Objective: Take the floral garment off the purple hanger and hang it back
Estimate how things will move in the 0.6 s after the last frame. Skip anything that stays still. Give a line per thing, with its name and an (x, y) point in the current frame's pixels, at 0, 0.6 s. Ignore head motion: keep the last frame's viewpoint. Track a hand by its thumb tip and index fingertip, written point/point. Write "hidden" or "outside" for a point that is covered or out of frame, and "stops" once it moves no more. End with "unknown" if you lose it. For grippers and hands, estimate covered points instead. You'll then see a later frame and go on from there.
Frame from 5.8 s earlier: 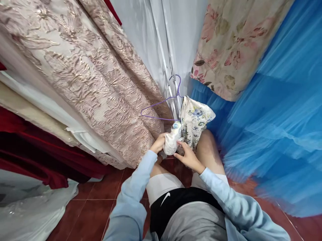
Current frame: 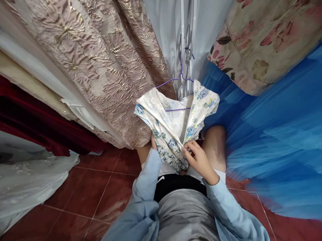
white floral garment with blue print: (176, 127) (181, 120)
left hand: (153, 132)/(157, 126) (181, 156)/(182, 160)
right hand: (183, 149)/(184, 153) (182, 155)/(181, 156)

